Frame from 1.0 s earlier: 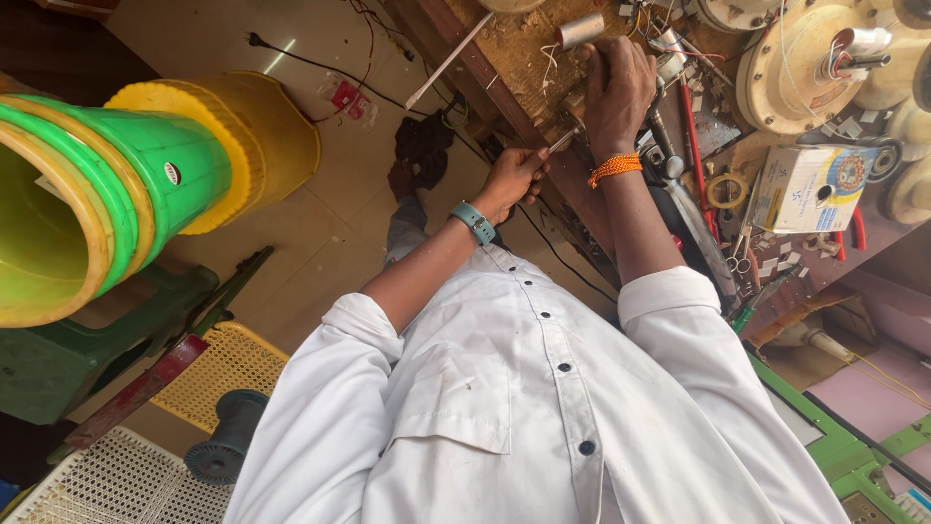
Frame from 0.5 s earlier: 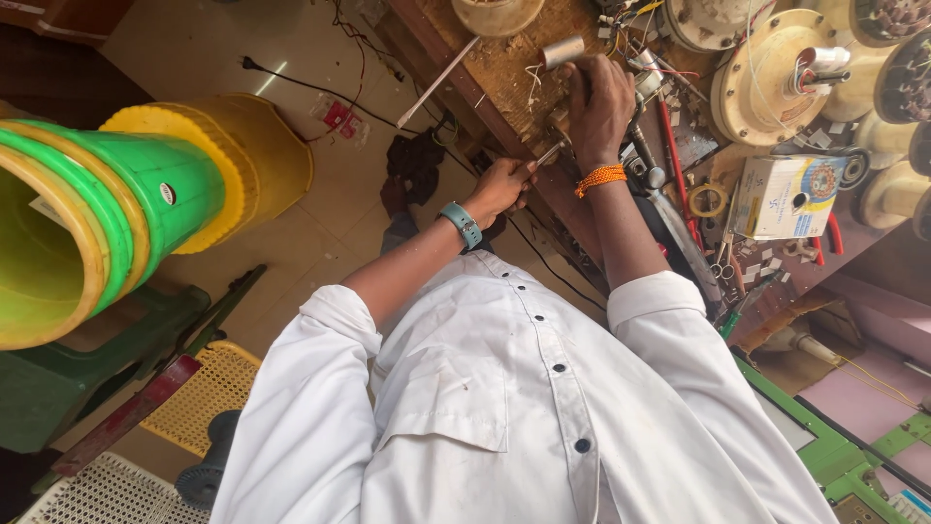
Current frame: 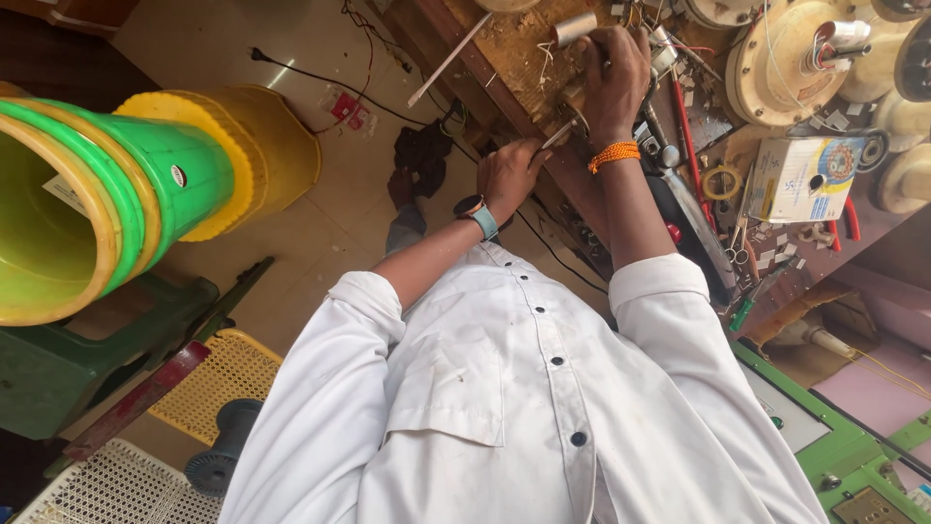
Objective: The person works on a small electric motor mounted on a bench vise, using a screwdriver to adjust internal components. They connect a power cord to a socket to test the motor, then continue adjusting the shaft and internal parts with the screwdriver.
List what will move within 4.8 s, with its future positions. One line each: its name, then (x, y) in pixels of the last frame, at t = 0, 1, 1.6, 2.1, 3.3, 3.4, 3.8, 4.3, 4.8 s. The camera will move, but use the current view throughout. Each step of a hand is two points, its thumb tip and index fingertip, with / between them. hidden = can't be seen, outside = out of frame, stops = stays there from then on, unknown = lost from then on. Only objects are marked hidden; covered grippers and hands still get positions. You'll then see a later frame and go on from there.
metal pliers with brown handles: hidden (747, 256) (747, 256) (747, 256) (747, 256) (747, 256) (739, 256) (754, 277) (599, 175)
thin steel motor shaft: (557, 135) (553, 131) (550, 131) (552, 132) (511, 117) (512, 116) (518, 116) (531, 118) (539, 119)
left hand: (549, 154)/(539, 152) (543, 143)/(550, 131) (541, 141)/(550, 133) (547, 145)/(547, 133) (514, 105)/(518, 124) (511, 109)/(516, 124) (510, 126)/(513, 133) (522, 123)/(533, 129) (534, 127)/(541, 123)
right hand: (587, 33)/(595, 37) (565, 134)/(567, 132) (557, 139)/(562, 135) (572, 165)/(573, 153) (709, 287)/(745, 262) (708, 282)/(742, 246) (712, 271)/(736, 237) (729, 314)/(722, 282) (573, 228)/(608, 172)

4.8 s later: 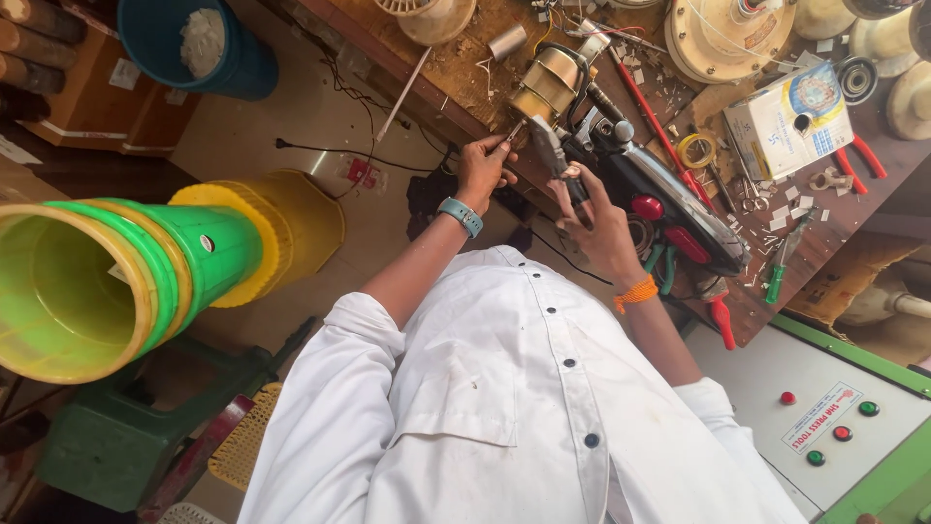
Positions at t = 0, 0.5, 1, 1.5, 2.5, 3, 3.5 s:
metal pliers with brown handles: (559, 163) (536, 152) (534, 150) (535, 148) (553, 152) (535, 147) (536, 150)
right hand: (561, 224)/(581, 164) (554, 197)/(558, 150) (556, 194)/(556, 144) (559, 199)/(557, 149) (562, 196)/(574, 157) (560, 190)/(561, 154) (562, 190)/(561, 154)

